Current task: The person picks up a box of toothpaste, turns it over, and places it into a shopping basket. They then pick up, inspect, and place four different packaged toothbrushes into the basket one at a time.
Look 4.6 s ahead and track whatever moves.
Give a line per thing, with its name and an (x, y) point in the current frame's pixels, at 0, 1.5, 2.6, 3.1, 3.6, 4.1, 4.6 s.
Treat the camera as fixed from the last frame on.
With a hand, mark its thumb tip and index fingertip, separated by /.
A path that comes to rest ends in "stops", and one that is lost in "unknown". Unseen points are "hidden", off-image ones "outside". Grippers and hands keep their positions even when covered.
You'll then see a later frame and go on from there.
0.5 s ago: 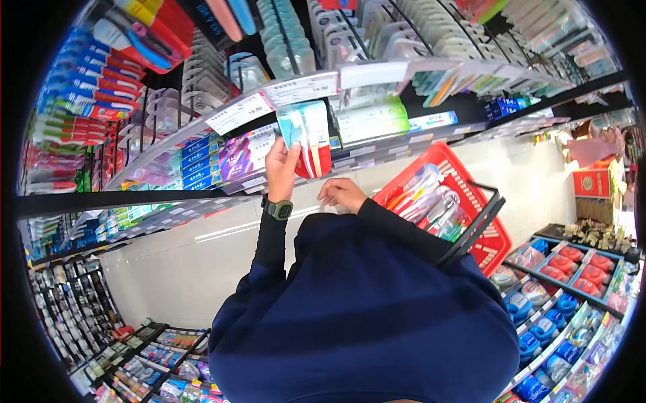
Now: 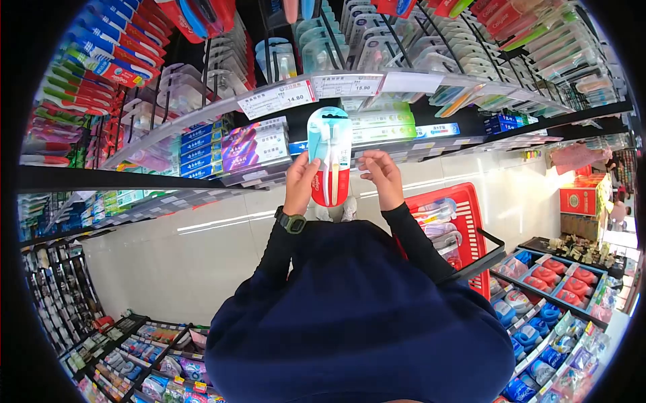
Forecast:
red and teal Colgate toothbrush pack: (329, 157) (439, 182) (435, 176) (445, 168) (434, 172) (431, 173) (430, 178)
red shopping basket with black handles: (447, 238) (510, 218) (508, 220) (511, 222) stops
left hand: (317, 159)/(322, 151) (425, 193)/(432, 190) (420, 184)/(427, 181) (441, 189)/(431, 170) (421, 187)/(431, 182) (416, 190)/(426, 184) (414, 195)/(425, 188)
right hand: (369, 161)/(365, 156) (451, 184)/(446, 182) (446, 180)/(442, 177) (451, 178)/(448, 175) (448, 182)/(447, 176) (446, 185)/(443, 183) (446, 188)/(442, 187)

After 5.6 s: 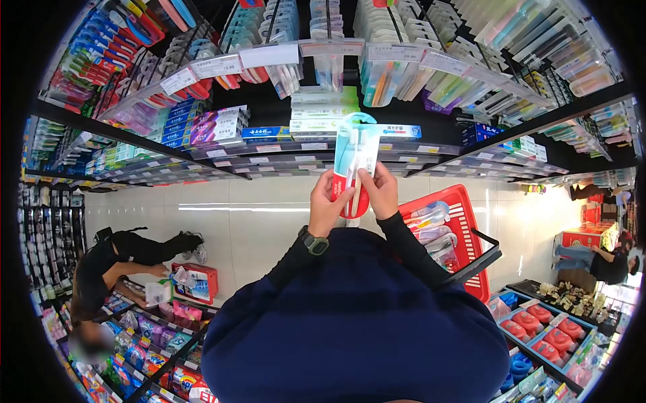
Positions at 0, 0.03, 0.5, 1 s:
red and teal Colgate toothbrush pack: (356, 164) (356, 164) (352, 168) (426, 197)
red shopping basket with black handles: (445, 240) (445, 240) (446, 244) (458, 248)
left hand: (350, 187)/(342, 168) (349, 187)/(342, 168) (338, 175)/(342, 171) (404, 201)/(406, 192)
right hand: (363, 170)/(360, 163) (363, 170)/(361, 162) (360, 173)/(364, 166) (360, 191)/(362, 187)

